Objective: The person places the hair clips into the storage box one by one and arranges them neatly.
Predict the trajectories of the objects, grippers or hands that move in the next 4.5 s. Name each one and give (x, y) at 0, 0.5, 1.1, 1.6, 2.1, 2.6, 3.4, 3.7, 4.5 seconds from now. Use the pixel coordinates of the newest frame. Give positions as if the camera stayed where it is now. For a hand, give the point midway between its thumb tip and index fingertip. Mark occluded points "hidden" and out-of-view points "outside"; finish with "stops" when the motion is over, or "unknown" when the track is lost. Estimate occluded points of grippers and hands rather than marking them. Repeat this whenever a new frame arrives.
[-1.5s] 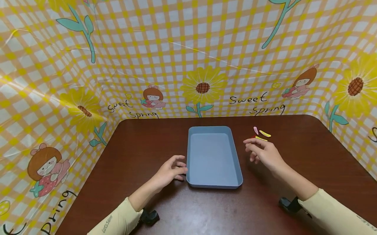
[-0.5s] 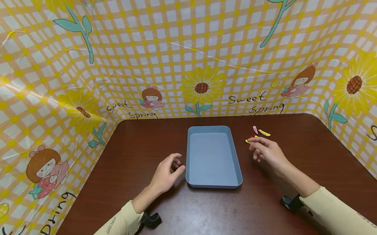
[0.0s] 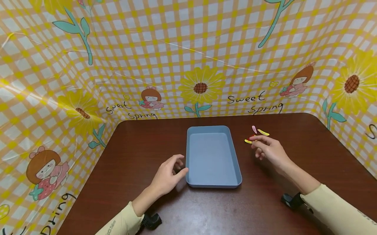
left hand: (197, 163) (200, 168) stops
right hand: (260, 140) (265, 138) (271, 137) (276, 138) (277, 141) stops

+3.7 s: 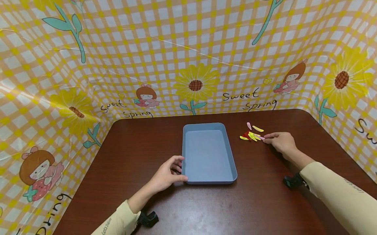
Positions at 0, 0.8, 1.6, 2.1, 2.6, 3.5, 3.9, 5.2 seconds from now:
pink hair clip: (260, 138) (260, 137) (261, 138) (264, 140) (264, 140) (264, 138) (257, 135) (232, 124)
right hand: (272, 139) (270, 138) (271, 139) (275, 141) (276, 141) (275, 140) (268, 135) (246, 125)

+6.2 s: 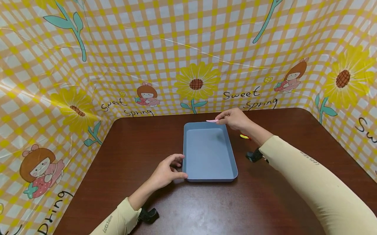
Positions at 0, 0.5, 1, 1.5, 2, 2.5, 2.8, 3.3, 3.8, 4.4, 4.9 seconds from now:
pink hair clip: (212, 121) (204, 122) (198, 124) (194, 128) (192, 130) stops
right hand: (226, 121) (218, 122) (212, 124) (209, 127) (205, 129) stops

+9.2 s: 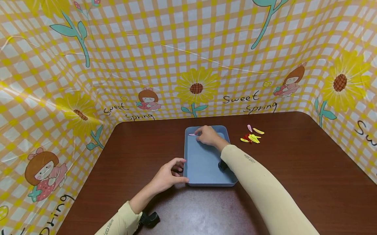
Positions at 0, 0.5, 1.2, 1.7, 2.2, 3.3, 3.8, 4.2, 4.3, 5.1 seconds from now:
right hand: (205, 136) (204, 136) (205, 135) (210, 129) (219, 125) (249, 120) (261, 119) (269, 122) (270, 122) (272, 129)

